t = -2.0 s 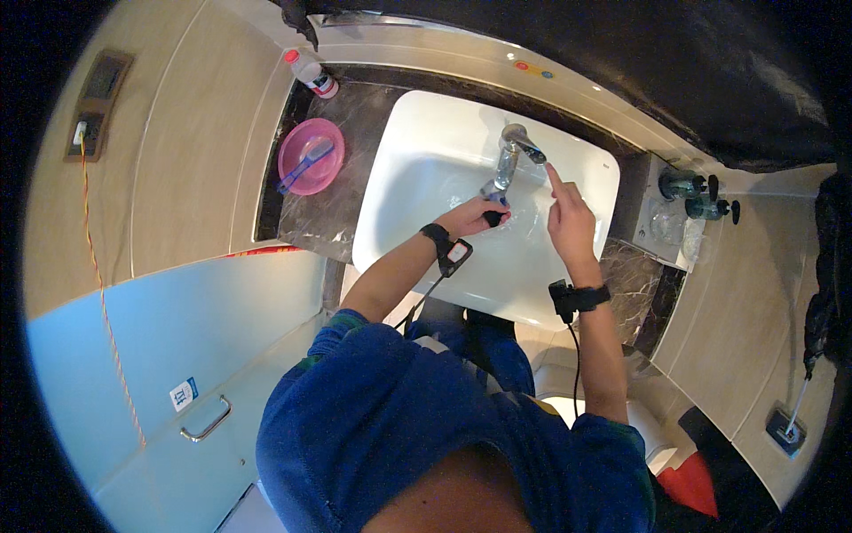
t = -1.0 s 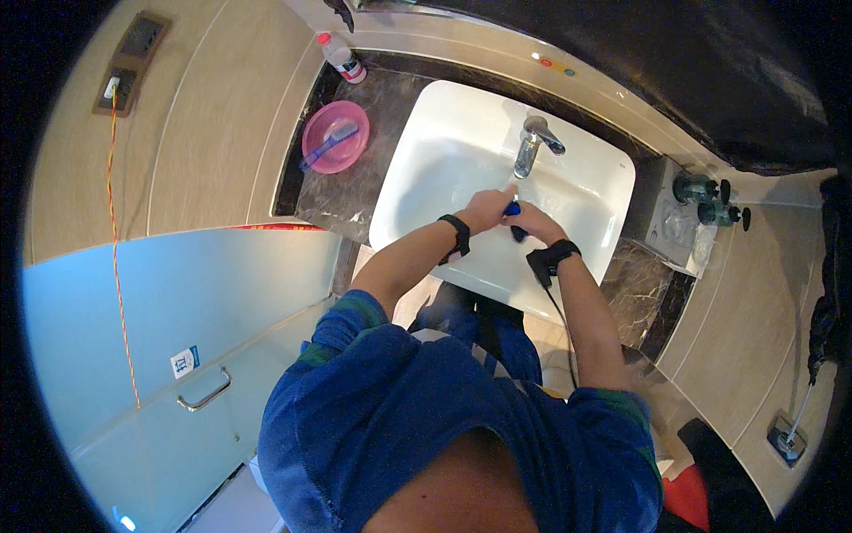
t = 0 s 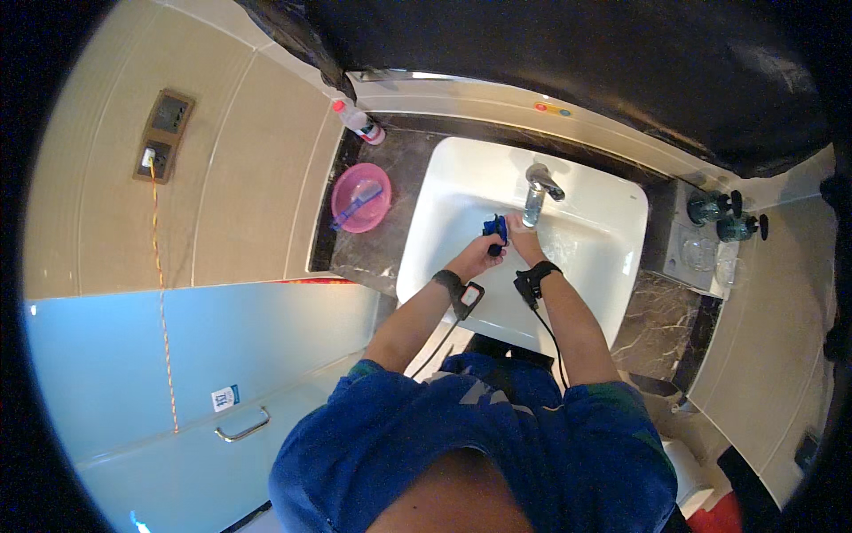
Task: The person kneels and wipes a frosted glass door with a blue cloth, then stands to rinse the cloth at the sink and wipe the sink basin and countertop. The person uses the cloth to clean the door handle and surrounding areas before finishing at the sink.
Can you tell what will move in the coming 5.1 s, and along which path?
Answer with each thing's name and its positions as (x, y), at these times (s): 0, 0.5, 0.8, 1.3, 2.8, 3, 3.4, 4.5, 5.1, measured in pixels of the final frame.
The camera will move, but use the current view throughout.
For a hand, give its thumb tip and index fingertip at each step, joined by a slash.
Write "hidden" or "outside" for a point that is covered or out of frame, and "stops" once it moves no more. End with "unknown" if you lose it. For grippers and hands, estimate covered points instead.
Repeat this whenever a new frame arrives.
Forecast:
blue cloth: (497, 232) (536, 230) (530, 231) (530, 270) (492, 269) (469, 277) (437, 293) (385, 283) (342, 297)
left hand: (503, 240)/(505, 240) (543, 234)/(539, 222) (542, 236)/(540, 237) (544, 291)/(527, 288) (468, 263)/(475, 259) (419, 260)/(440, 256) (402, 288)/(398, 266) (391, 303)/(375, 264) (336, 287)/(332, 277)
right hand: (507, 217)/(506, 225) (575, 234)/(575, 203) (583, 228)/(563, 192) (538, 262)/(516, 251) (513, 272)/(504, 254) (505, 273)/(492, 258) (477, 298)/(470, 291) (417, 276)/(401, 246) (369, 301)/(360, 278)

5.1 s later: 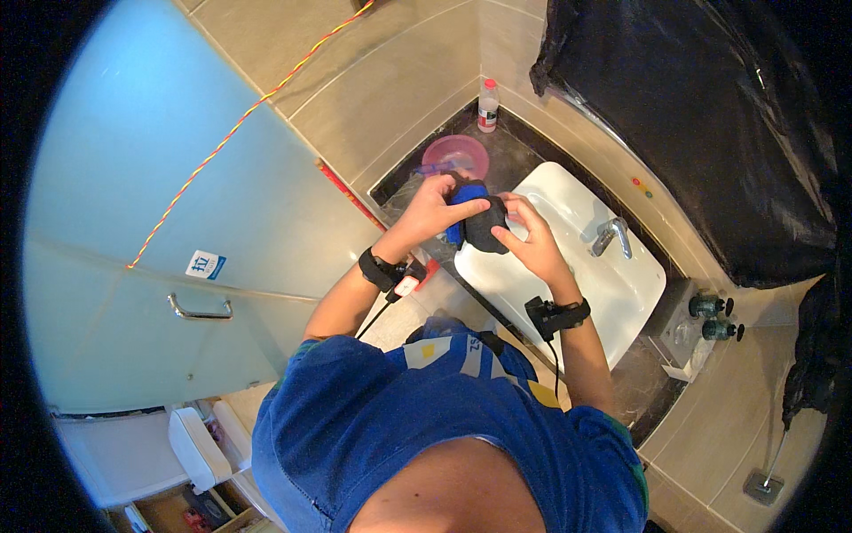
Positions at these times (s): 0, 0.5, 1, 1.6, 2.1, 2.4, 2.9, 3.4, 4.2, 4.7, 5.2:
blue cloth: (475, 217) (474, 199) (460, 208) (462, 183) (470, 271) (475, 275) (480, 273) (471, 268) (455, 231) (454, 236) (426, 230)
left hand: (484, 204)/(477, 196) (445, 170)/(448, 146) (461, 168)/(467, 152) (425, 149)/(425, 159) (438, 265)/(435, 270) (441, 260)/(434, 270) (453, 266)/(461, 276) (454, 267)/(459, 262) (428, 248)/(437, 245) (426, 194)/(428, 197) (422, 180)/(419, 179)
right hand: (497, 233)/(500, 212) (529, 244)/(516, 235) (511, 203)/(511, 195) (516, 178)/(516, 171) (512, 287)/(511, 283) (509, 263)/(511, 260) (476, 271)/(498, 264) (486, 267)/(501, 255) (452, 220)/(472, 214) (436, 235)/(456, 224) (414, 222)/(425, 209)

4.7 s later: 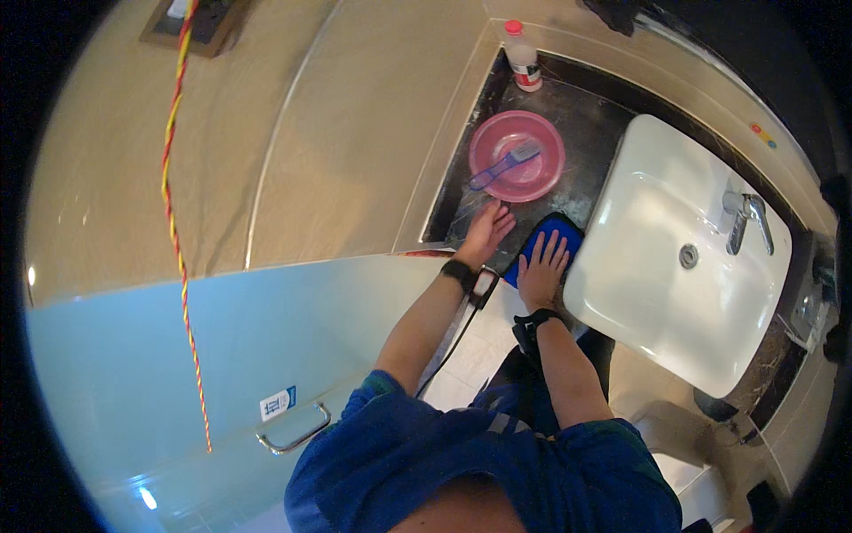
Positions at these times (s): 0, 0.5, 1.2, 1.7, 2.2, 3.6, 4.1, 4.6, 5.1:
blue cloth: (546, 247) (508, 245) (572, 185) (539, 131) (585, 123) (544, 232) (524, 140) (589, 137) (538, 246)
pink plastic basin with a blue brush: (516, 156) (511, 154) (452, 256) (465, 269) (472, 285) (443, 308) (456, 303) (456, 289) (433, 302)
left hand: (492, 205)/(495, 204) (482, 198)/(476, 199) (431, 303)/(429, 301) (443, 318)/(443, 318) (453, 328)/(452, 326) (428, 352)/(428, 351) (432, 346)/(433, 346) (433, 336)/(433, 336) (422, 346)/(423, 345)
right hand: (524, 253)/(543, 230) (490, 241)/(497, 218) (553, 178)/(575, 160) (521, 150)/(528, 122) (558, 124)/(572, 103) (521, 233)/(537, 209) (505, 154)/(509, 131) (566, 134)/(579, 116) (516, 252)/(531, 228)

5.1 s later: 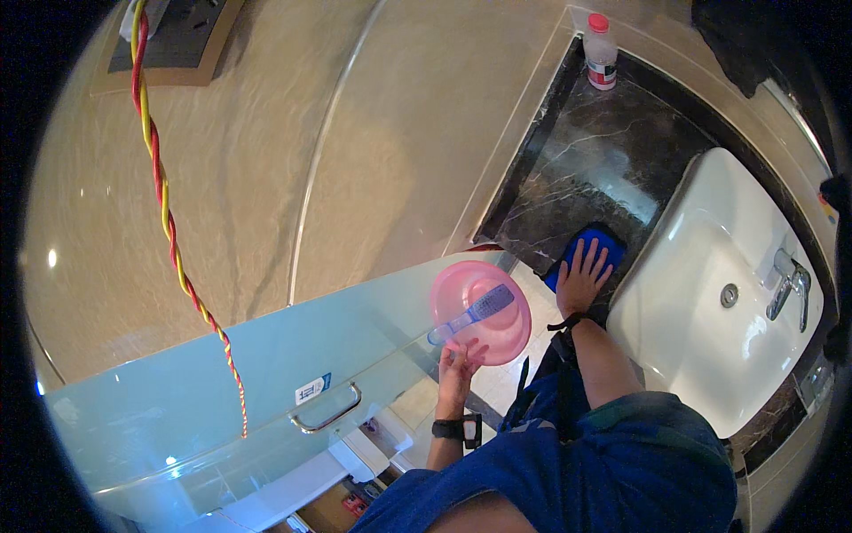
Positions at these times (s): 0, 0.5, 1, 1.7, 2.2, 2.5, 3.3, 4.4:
blue cloth: (588, 256) (562, 170) (625, 187) (573, 238) (651, 276) (772, 232) (727, 184) (739, 393)
pink plastic basin with a blue brush: (479, 312) (481, 333) (492, 314) (582, 175) (602, 129) stops
left hand: (461, 346)/(462, 345) (462, 367)/(462, 362) (471, 342)/(472, 340) (537, 208)/(531, 210) (564, 157)/(564, 156) (539, 230)/(545, 224) (477, 351)/(483, 350) (527, 356)/(531, 363)
right hand: (566, 258)/(585, 236) (540, 186)/(544, 159) (600, 186)/(618, 164) (556, 269)/(561, 241) (658, 288)/(665, 249) (746, 224)/(769, 221) (706, 183)/(725, 169) (723, 406)/(741, 391)

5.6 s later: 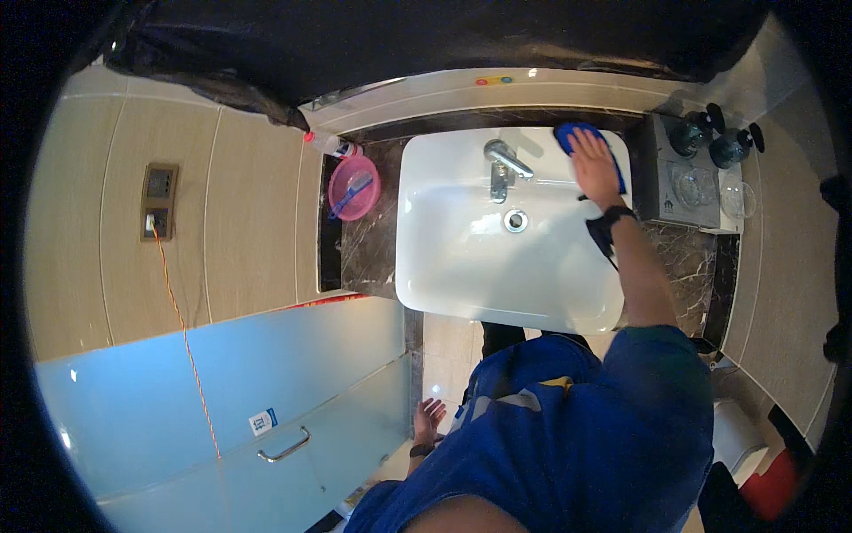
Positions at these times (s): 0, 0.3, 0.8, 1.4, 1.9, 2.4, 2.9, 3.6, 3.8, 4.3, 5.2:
blue cloth: (586, 151) (593, 158) (576, 159) (536, 165) (529, 192) (471, 162) (423, 169) (416, 209) (426, 264) (445, 257) (584, 231)
left hand: (419, 402)/(433, 399) (429, 397)/(443, 397) (425, 396)/(441, 393) (422, 394)/(438, 391) (411, 418)/(427, 414) (407, 411)/(422, 406) (393, 416)/(408, 411) (399, 406)/(412, 401) (400, 405)/(414, 400) (405, 400)/(419, 396) (396, 403)/(418, 398)
right hand: (573, 155)/(571, 135) (579, 169)/(578, 146) (586, 199)/(566, 157) (545, 189)/(521, 177) (543, 194)/(520, 186) (460, 184)/(467, 155) (416, 185)/(422, 160) (400, 228)/(411, 200) (408, 277)/(424, 248) (415, 266)/(449, 245) (581, 262)/(582, 231)

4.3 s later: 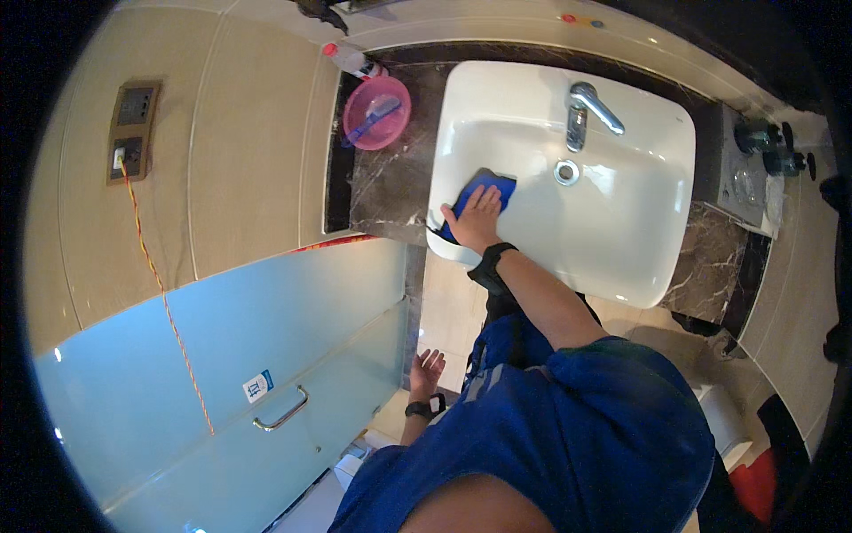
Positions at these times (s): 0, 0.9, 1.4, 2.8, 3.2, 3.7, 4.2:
blue cloth: (479, 201) (631, 197) (509, 226) (473, 228) (627, 253) (484, 196) (627, 192)
left hand: (415, 356)/(429, 351) (405, 360)/(428, 353) (413, 330)/(439, 327) (425, 368)/(451, 361) (434, 354)/(461, 348) (428, 367)/(453, 362) (425, 355)/(450, 351)
right hand: (445, 209)/(483, 188) (624, 228)/(629, 196) (491, 252)/(505, 222) (463, 260)/(471, 230) (606, 269)/(620, 242) (458, 216)/(477, 192) (606, 224)/(623, 191)

